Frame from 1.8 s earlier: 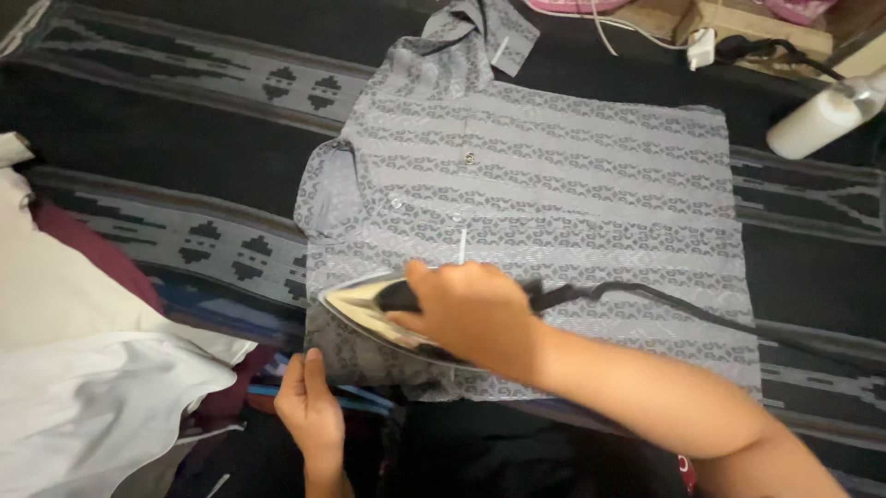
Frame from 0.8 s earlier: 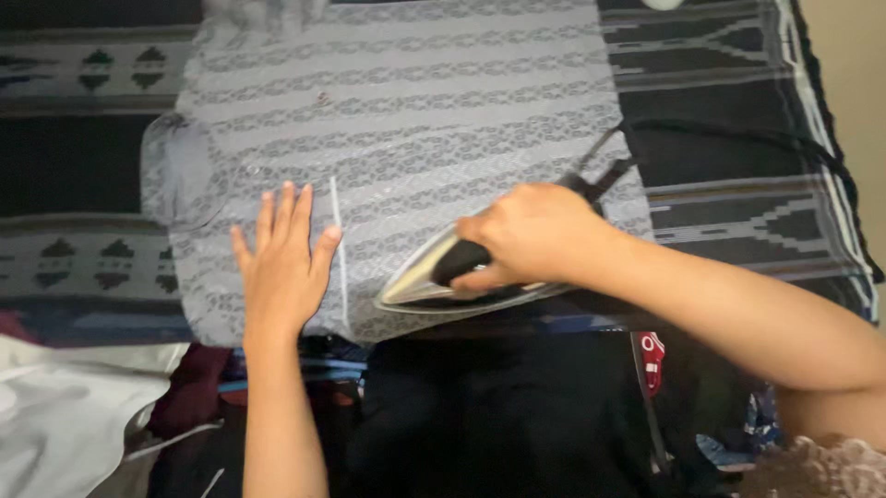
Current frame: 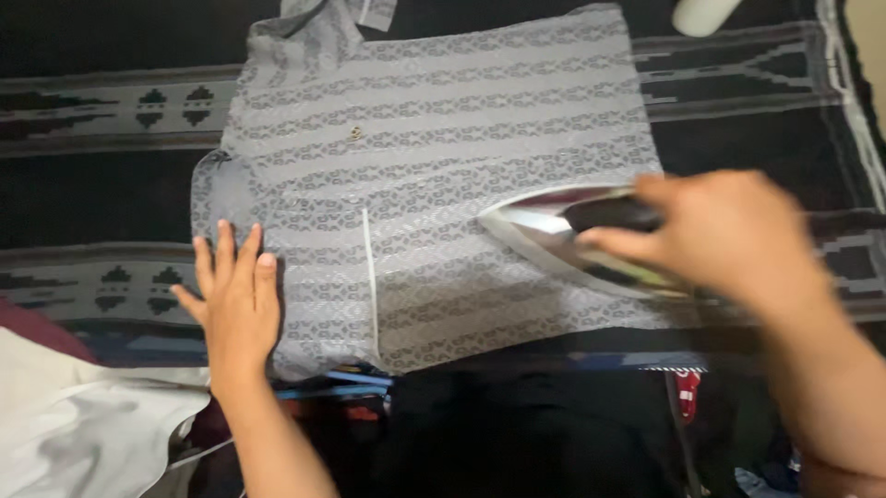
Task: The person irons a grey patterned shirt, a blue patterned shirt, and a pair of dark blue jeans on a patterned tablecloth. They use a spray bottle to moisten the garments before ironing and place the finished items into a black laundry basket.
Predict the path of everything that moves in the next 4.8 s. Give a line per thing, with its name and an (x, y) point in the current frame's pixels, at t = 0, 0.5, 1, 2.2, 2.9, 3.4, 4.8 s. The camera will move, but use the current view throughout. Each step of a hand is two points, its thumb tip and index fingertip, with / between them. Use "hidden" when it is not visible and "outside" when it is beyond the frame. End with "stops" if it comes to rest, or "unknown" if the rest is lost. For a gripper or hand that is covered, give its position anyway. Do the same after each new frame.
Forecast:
black and silver clothes iron: (598, 235) (437, 246) (638, 228) (393, 56) (277, 133) (318, 96) (645, 76)
left hand: (267, 257)/(254, 227) (247, 256)/(255, 229) (256, 257)/(250, 230) (225, 153)/(211, 138) (230, 159)/(209, 166) (216, 151)/(201, 148) (296, 133)/(255, 92)
right hand: (596, 248)/(642, 206) (403, 249)/(439, 211) (625, 222)/(678, 194) (357, 44)/(402, 10) (240, 104)/(276, 86) (271, 70)/(321, 22) (613, 69)/(662, 25)

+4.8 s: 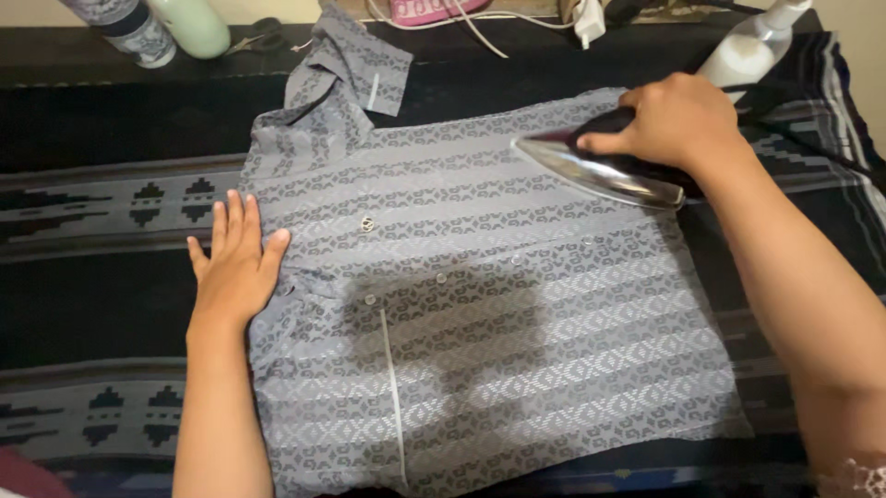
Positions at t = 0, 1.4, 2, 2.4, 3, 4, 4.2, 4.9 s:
black and silver clothes iron: (612, 163) (566, 190) (602, 188) (599, 146) (814, 191) (832, 157) stops
white spray bottle: (745, 55) (745, 55) (745, 55) (745, 55) (745, 55) (706, 75) (752, 187) (722, 425)
left hand: (285, 234)/(249, 198) (274, 234)/(239, 198) (272, 230)/(237, 196) (272, 231)/(238, 198) (287, 215)/(272, 180) (703, 121)/(656, 75) (729, 238)/(673, 178) outside
right hand: (579, 160)/(622, 118) (544, 194)/(576, 156) (585, 189)/(619, 146) (563, 124)/(613, 96) (802, 145)/(864, 164) (868, 200)/outside (706, 258)/(856, 169) (652, 367)/(635, 347)

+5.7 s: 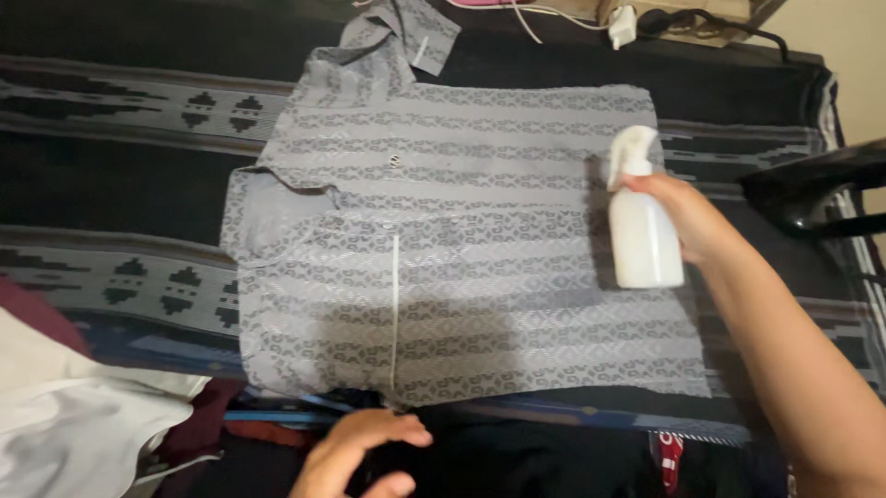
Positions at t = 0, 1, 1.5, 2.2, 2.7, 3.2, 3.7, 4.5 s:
grey patterned shirt: (464, 228) (464, 228) (464, 228) (464, 228) (464, 228) (470, 245) stops
white spray bottle: (644, 228) (702, 280) stops
left hand: (401, 472)/(400, 423) (287, 393)/(265, 386) (311, 239)/(284, 206) (308, 241)/(291, 228) (324, 238)/(311, 235) (331, 242)/(303, 241) (326, 213)/(314, 212) (327, 214)/(315, 211)
right hand: (633, 175)/(622, 184) (374, 200)/(381, 195) (331, 223)/(320, 219) (328, 235)/(327, 225) (335, 214)/(327, 209) (330, 214)/(328, 208) (339, 209)/(340, 199) (334, 210)/(339, 204)

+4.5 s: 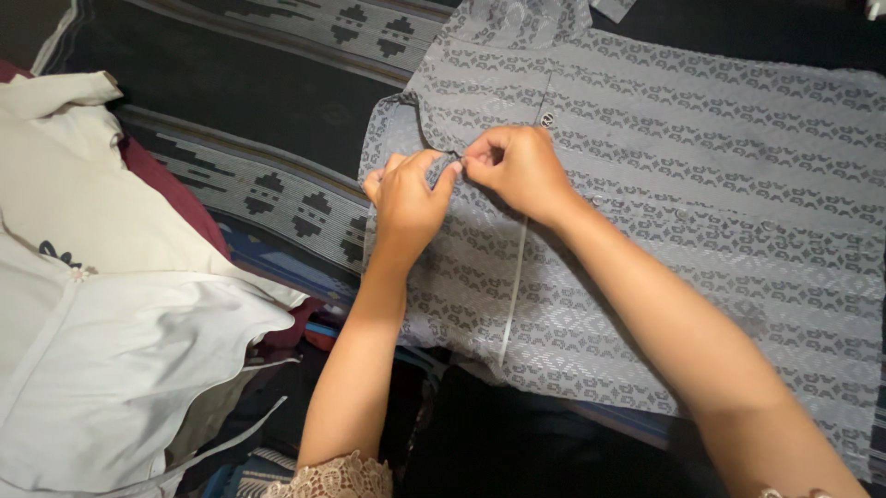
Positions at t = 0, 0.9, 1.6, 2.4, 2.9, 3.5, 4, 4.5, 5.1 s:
grey patterned shirt: (606, 224) (601, 218) (605, 213) (600, 219) (597, 206) stops
left hand: (457, 169)/(443, 161) (446, 175)/(424, 153) (452, 179)/(423, 152) (583, 218)/(584, 195) (599, 174)/(593, 156) (576, 200)/(568, 201) (577, 194)/(570, 195) (569, 193)/(555, 183) (568, 191)/(543, 186)
right hand: (467, 166)/(472, 159) (456, 181)/(462, 171) (480, 145)/(483, 144) (613, 240)/(614, 229) (599, 185)/(604, 174) (593, 201)/(602, 192) (598, 198)/(595, 187) (592, 198)/(593, 189) (596, 200)/(602, 193)

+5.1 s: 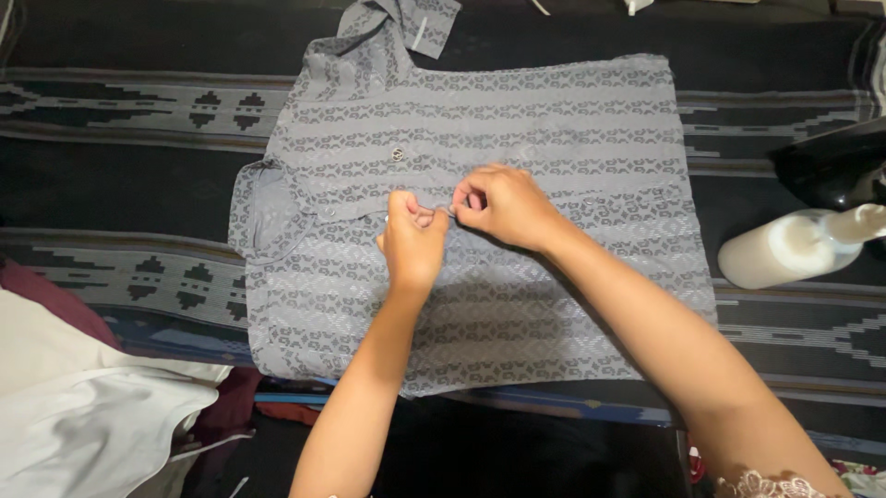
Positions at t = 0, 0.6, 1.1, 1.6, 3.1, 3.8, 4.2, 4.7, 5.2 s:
left hand: (443, 209)/(419, 210) (443, 208)/(420, 213) (439, 208)/(419, 213) (446, 212)/(423, 210) (492, 191)/(506, 178) (536, 171)/(567, 149) (595, 199)/(609, 177) (613, 186)/(605, 178) (612, 199)/(600, 190)
right hand: (461, 213)/(465, 207) (456, 211)/(462, 205) (450, 219)/(460, 207) (464, 204)/(463, 204) (625, 209)/(641, 190) (654, 229)/(647, 216) (647, 230)/(642, 215) (727, 169)/(724, 156) (631, 206)/(640, 207)

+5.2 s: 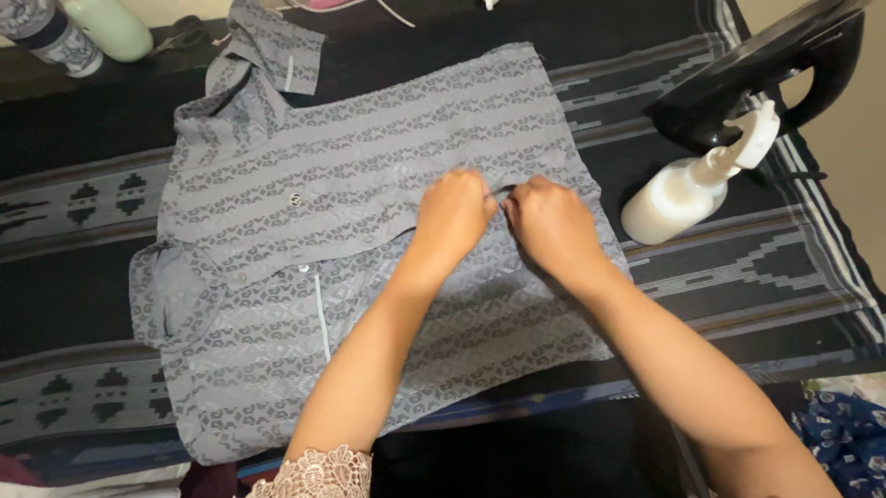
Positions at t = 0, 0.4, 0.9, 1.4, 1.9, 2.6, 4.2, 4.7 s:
grey patterned shirt: (377, 246) (378, 250) (378, 250) (380, 248) (379, 249) (374, 252) (189, 422) outside
left hand: (493, 203)/(480, 198) (495, 199)/(496, 198) (493, 206)/(492, 207) (496, 213)/(492, 207) (486, 190)/(487, 192) (481, 178)/(484, 191) outside unknown
right hand: (506, 205)/(515, 205) (508, 202)/(515, 202) (508, 206)/(512, 205) (511, 210)/(506, 196) (505, 192)/(505, 184) (495, 189)/(500, 176) outside/(8, 228) outside

